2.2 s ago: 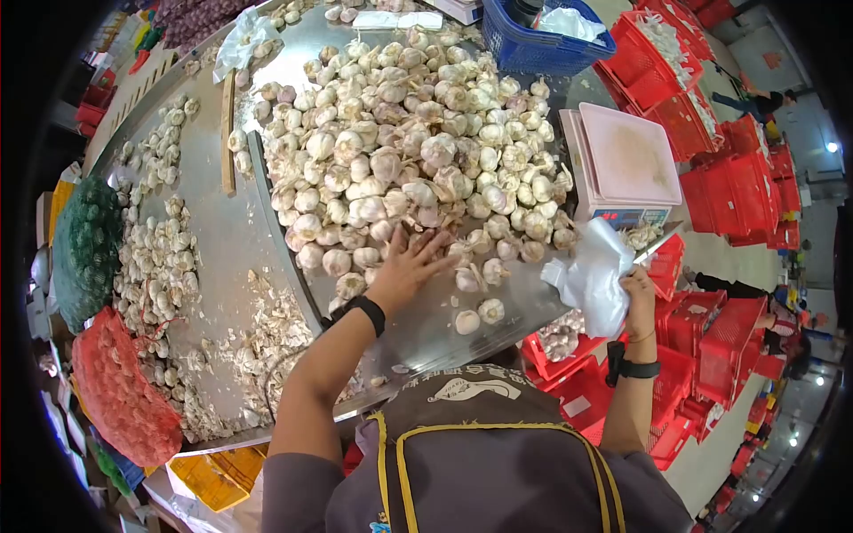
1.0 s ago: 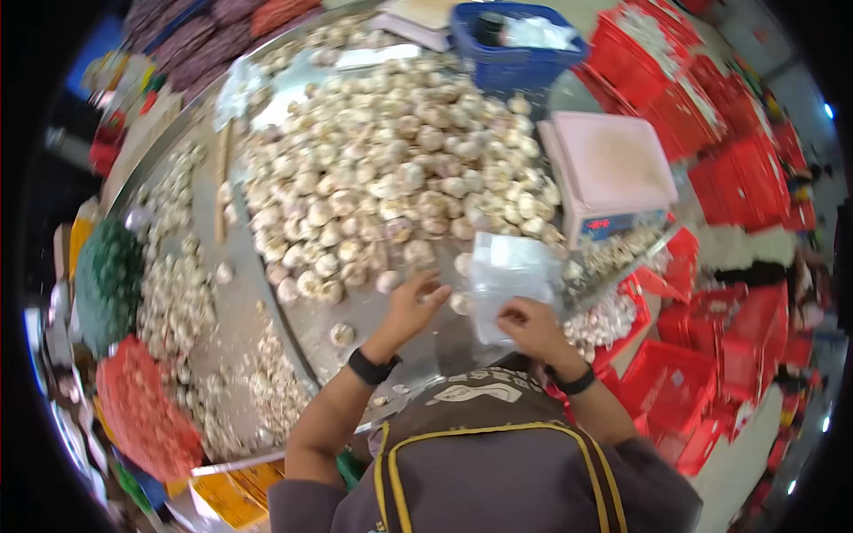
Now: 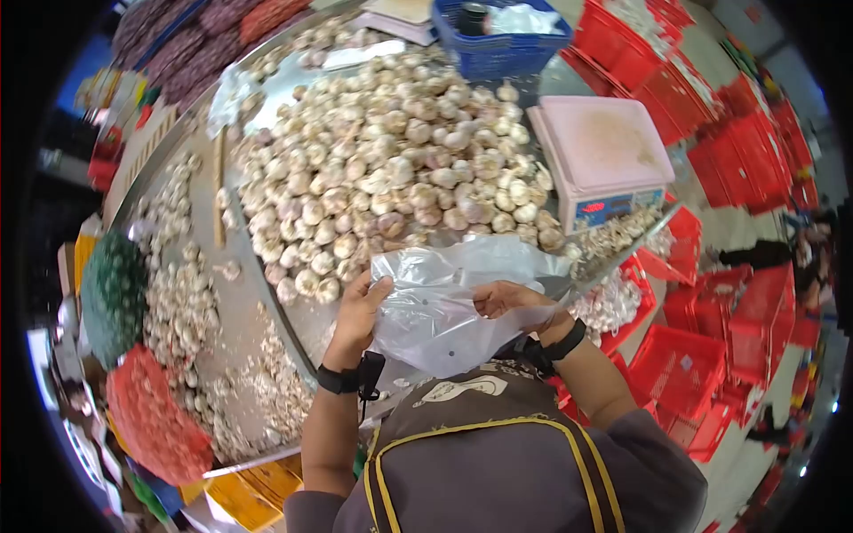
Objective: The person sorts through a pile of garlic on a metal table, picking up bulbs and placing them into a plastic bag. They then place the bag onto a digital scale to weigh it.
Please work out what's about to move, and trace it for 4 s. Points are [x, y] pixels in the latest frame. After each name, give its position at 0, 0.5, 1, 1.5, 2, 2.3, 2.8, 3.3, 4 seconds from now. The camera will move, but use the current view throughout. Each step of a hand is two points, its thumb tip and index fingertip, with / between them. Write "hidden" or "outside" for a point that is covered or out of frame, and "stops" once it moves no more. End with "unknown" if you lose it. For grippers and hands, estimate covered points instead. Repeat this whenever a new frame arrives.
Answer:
clear plastic bag: [446, 304] [421, 320] [367, 344] [366, 378] [366, 271] [334, 255] [331, 312] [326, 333] [363, 327]
handful of garlic bulbs: hidden hidden hidden hidden hidden hidden [282, 287] [287, 271] [332, 347]
left hand: [388, 278]/[395, 272] [374, 336]/[373, 333] [318, 347]/[319, 343] [317, 378]/[326, 378] [310, 231]/[318, 231] [290, 248]/[298, 244] [286, 294]/[280, 288] [305, 278]/[279, 256] [330, 348]/[338, 320]
right hand: [479, 302]/[462, 301] [384, 332]/[396, 333] [414, 319]/[410, 295] [412, 323]/[398, 330] [417, 208]/[408, 205] [404, 185]/[394, 185] [388, 291]/[383, 298] [378, 320]/[372, 322] [400, 303]/[384, 299]

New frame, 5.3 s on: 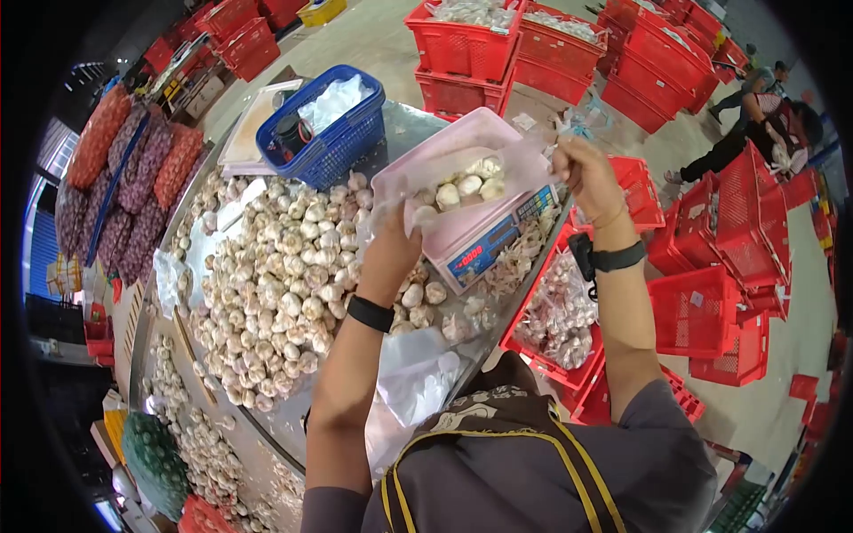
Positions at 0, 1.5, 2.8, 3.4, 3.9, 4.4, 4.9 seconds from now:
stack of clear plastic bags: [416, 377] [416, 377] [416, 377] [416, 377] [416, 377] [416, 377] [398, 384]
clear plastic bag: [462, 184] [434, 186] [356, 454] [321, 464] [331, 460] [360, 429] [512, 386]
left hand: [421, 227]/[397, 196] [387, 201]/[367, 164] [324, 472]/[326, 465] [306, 496]/[317, 489] [341, 506]/[329, 508] [335, 510]/[331, 496] [354, 469]/[356, 458]
right hand: [566, 138]/[547, 137] [489, 171]/[478, 171] [332, 414]/[330, 423] [326, 425]/[317, 421] [336, 416]/[329, 415] [395, 430]/[396, 426] [399, 377]/[397, 360]

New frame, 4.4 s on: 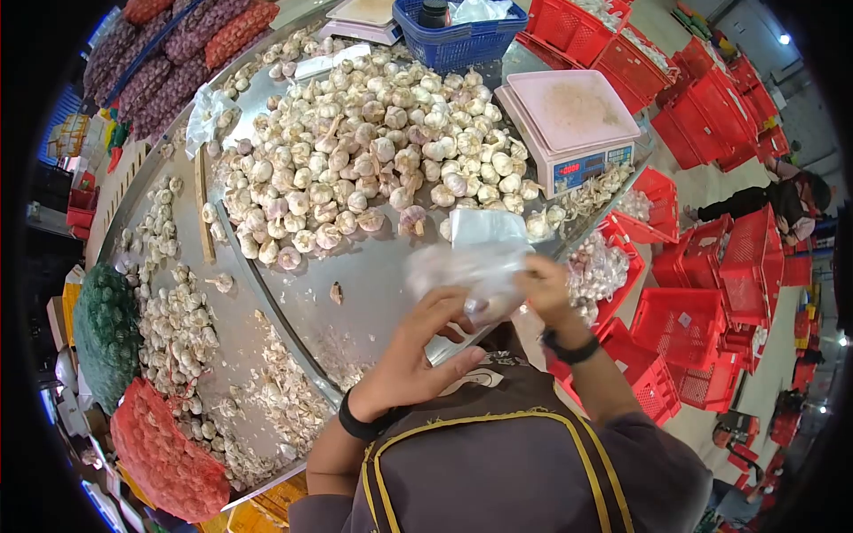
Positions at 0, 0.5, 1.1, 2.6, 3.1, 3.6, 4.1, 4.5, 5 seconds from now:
stack of clear plastic bags: [488, 229] [483, 257] [477, 248] [551, 216] stops
clear plastic bag: [467, 276] [624, 260] hidden hidden hidden hidden hidden hidden hidden
clear plastic bag: hidden hidden hidden [411, 288] [366, 308] [337, 334] [450, 247] [435, 208] [428, 198]
left hand: [476, 347]/[479, 320] [462, 316]/[464, 304] [431, 297]/[426, 281] [369, 289]/[374, 299] [313, 315]/[316, 301] [278, 347]/[286, 343] [400, 220]/[418, 220] [380, 181]/[396, 182] [345, 212]/[352, 212]
right hand: [518, 277]/[517, 274] [511, 237]/[513, 219] [475, 286]/[479, 279] [407, 288]/[390, 276] [412, 275]/[405, 262] [388, 289]/[377, 286] [510, 216]/[503, 211] [488, 171]/[481, 177] [529, 154]/[513, 157]

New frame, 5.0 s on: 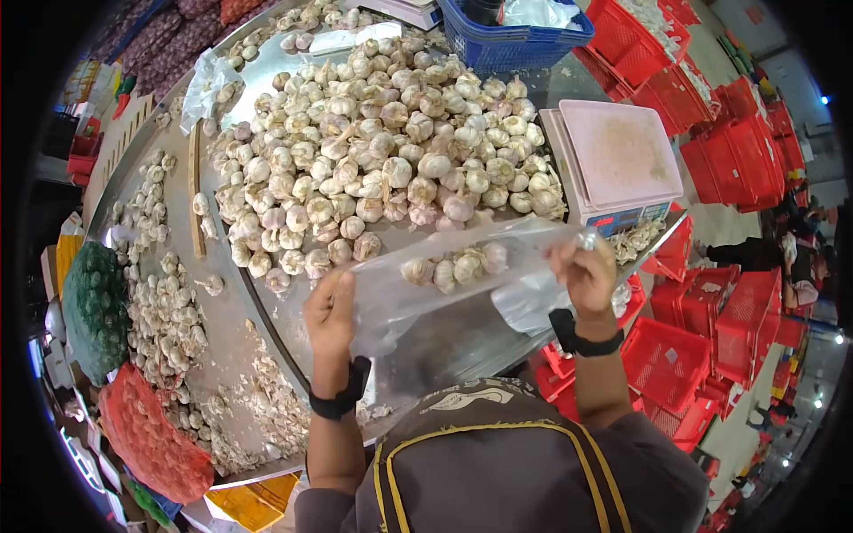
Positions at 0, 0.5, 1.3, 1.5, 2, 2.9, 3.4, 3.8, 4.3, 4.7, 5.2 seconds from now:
clear plastic bag: [450, 280] [432, 331] [451, 335] [463, 322] [582, 241] [672, 165] [672, 163] [665, 162] [670, 160] [700, 168] [684, 173]
handful of garlic bulbs: [349, 251] [341, 245] [386, 329] [447, 324] hidden hidden hidden hidden hidden hidden hidden
garlic bulb: hidden hidden hidden hidden hidden [545, 235] [507, 241] [512, 228] [531, 196] [692, 194] hidden
left hand: [350, 274]/[357, 269] [377, 254]/[345, 226] [389, 351]/[388, 285] [452, 347]/[447, 308] [497, 253]/[479, 206] [550, 207]/[548, 189] [506, 248]/[497, 232] [510, 235]/[497, 216] [531, 202]/[520, 210] [682, 199]/[672, 194] [618, 188]/[620, 173]
right hand: [578, 246]/[559, 247] [499, 345]/[490, 350] [529, 305]/[509, 303] [530, 313]/[505, 310] [701, 222]/[682, 212] [704, 193]/[702, 184] [707, 195]/[703, 185] [708, 195]/[703, 188] [721, 202]/[715, 189] [730, 209]/[721, 194] [727, 202]/[721, 192]

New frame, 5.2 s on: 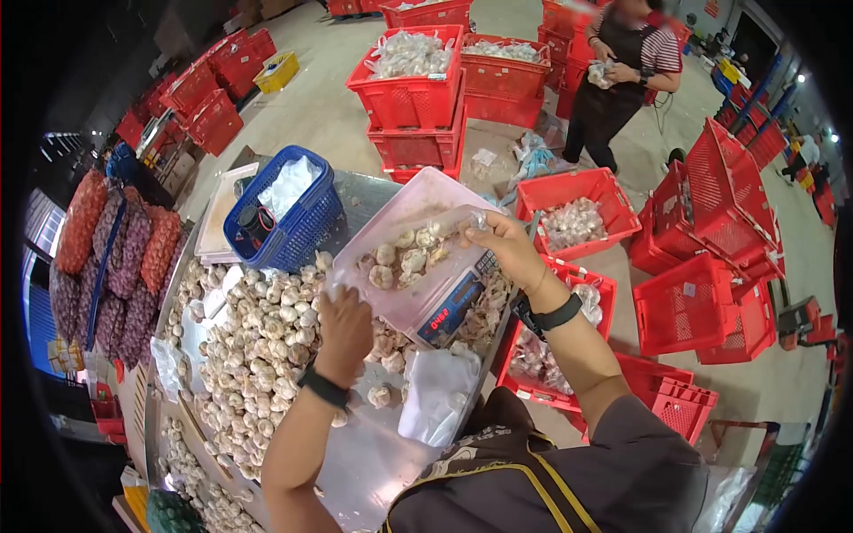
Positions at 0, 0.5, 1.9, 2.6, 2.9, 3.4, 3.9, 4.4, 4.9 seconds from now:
stack of clear plastic bags: [437, 393] [437, 393] [437, 393] [437, 393] [437, 393] [427, 411] [405, 414] [411, 410] [417, 406]
clear plastic bag: [407, 256] [328, 385] [337, 478] [347, 471] [424, 432] hidden hidden hidden hidden
clear plastic bag: hidden hidden hidden hidden hidden hidden [379, 449] [362, 442] [332, 454]
left hand: [370, 325]/[363, 312] [273, 420]/[263, 408] [318, 497]/[319, 471] [349, 502]/[349, 504] [365, 515]/[359, 493] [376, 486]/[378, 478] [384, 463]/[380, 448] [309, 454]/[320, 449] [305, 470]/[303, 468]
right hand: [470, 230]/[460, 226] [360, 330]/[324, 328] [343, 481]/[338, 479] [371, 468]/[364, 459] [464, 431]/[463, 423] [407, 377]/[408, 363] [380, 472]/[375, 458] [394, 451]/[387, 453] [347, 449]/[357, 449]

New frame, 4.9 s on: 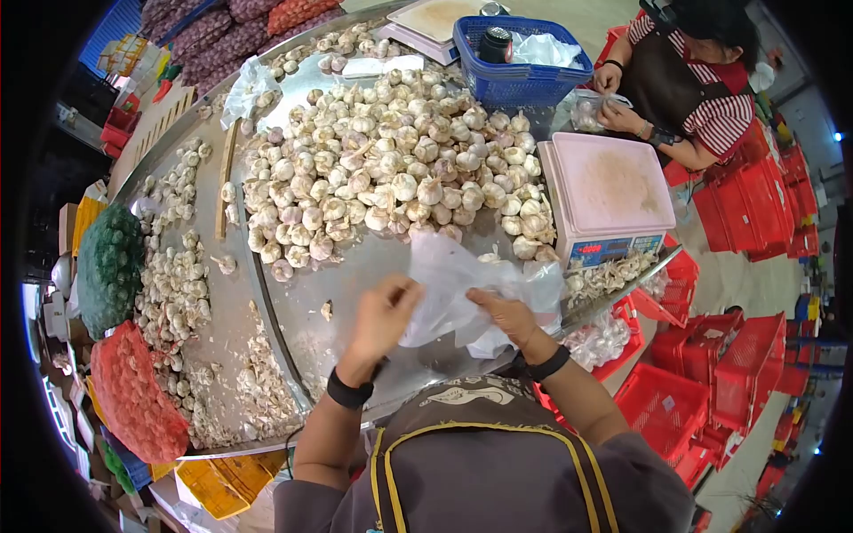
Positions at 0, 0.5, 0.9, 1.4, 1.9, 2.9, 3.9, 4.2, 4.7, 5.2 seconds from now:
clear plastic bag: [450, 286] [438, 316] [400, 322] [499, 307] [436, 262] [424, 264] [644, 193] stops
left hand: [410, 283]/[403, 279] [388, 291]/[387, 294] [342, 308]/[343, 306] [458, 273]/[468, 275] [393, 240]/[401, 238] [356, 256]/[360, 248] [599, 159]/[599, 145] [632, 176]/[649, 147] [625, 200]/[632, 186] [625, 203]/[624, 190]
right hand: [470, 292]/[464, 300] [482, 312]/[476, 295] [465, 288]/[449, 279] [551, 295]/[543, 288] [492, 211]/[486, 212] [502, 247]/[499, 254] [690, 208]/[687, 200] [672, 204]/[676, 194] [673, 212]/[673, 204] [680, 210]/[675, 208]

